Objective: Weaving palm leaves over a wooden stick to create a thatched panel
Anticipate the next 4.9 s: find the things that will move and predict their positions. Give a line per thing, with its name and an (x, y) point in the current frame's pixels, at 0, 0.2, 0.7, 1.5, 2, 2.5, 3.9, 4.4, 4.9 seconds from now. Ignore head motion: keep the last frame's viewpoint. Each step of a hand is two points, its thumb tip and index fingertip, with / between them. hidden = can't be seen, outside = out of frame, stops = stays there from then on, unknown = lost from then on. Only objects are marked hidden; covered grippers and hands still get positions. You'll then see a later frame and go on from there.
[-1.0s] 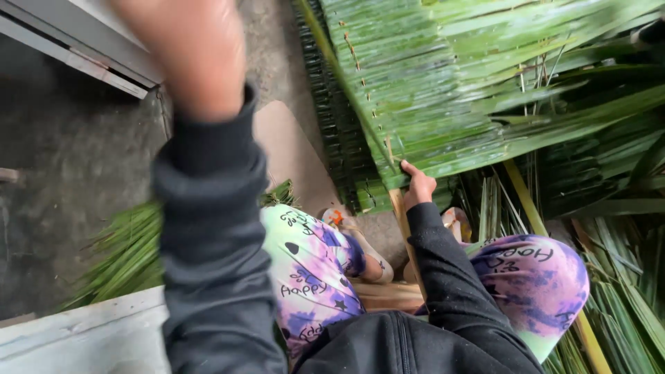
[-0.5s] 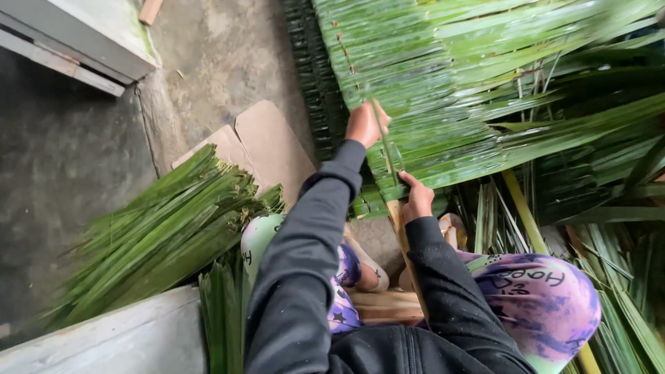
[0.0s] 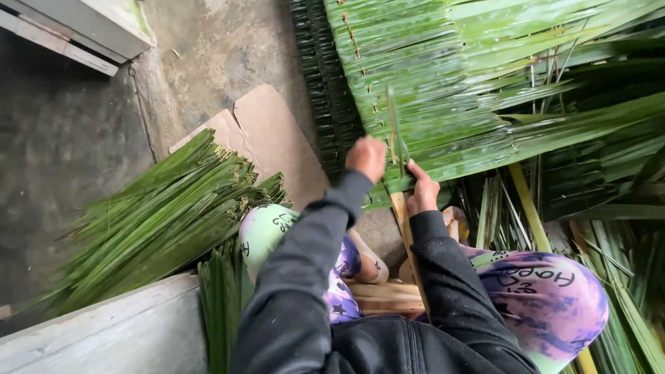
palm thatch panel on wooden stick: (447, 85) (445, 85) (447, 87) (448, 93) (444, 93) (446, 87) (324, 183) (189, 329) (189, 329)
thin stitching strip: (396, 130) (401, 139) (414, 208) (427, 230) (421, 229) (321, 303) hidden hidden hidden
long green palm leaf: hidden hidden hidden hidden hidden hidden (242, 298) (234, 306) (273, 313)
left hand: (388, 152)/(389, 150) (402, 182)/(407, 179) (462, 246)/(450, 242) (504, 287)/(483, 300) (496, 294)/(470, 303) (325, 274)/(319, 263) (269, 310)/(248, 310) (228, 326)/(224, 319) (248, 306)/(236, 306)
right hand: (407, 158)/(418, 168) (409, 156)/(419, 168) (410, 155)/(421, 168) (422, 164)/(422, 167) (424, 161)/(420, 164) (440, 146)/(434, 153) (389, 192)/(389, 188) (266, 276)/(253, 250) (271, 306)/(266, 294)

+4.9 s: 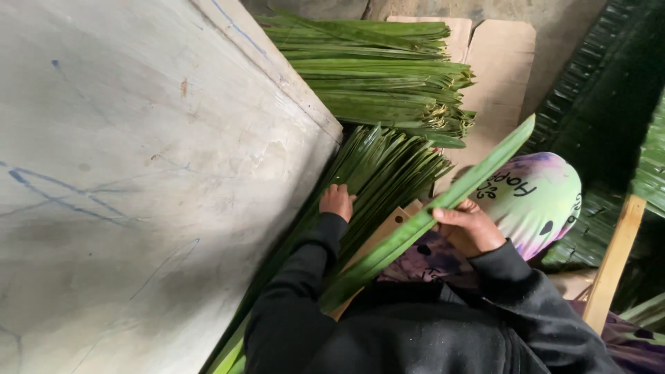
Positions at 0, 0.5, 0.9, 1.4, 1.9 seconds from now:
long green palm leaf: (426, 218) (437, 234) (431, 225) (424, 205) (419, 209)
long green palm leaf: hidden (345, 186) (331, 184) (403, 179) (411, 181)
left hand: (355, 196)/(345, 188) (354, 196)/(338, 185) (336, 195)/(333, 190) (388, 197)/(385, 192) (398, 195)/(389, 192)
right hand: (436, 212)/(435, 199) (444, 233)/(443, 227) (435, 223)/(438, 217) (423, 188)/(426, 179) (420, 195)/(428, 186)

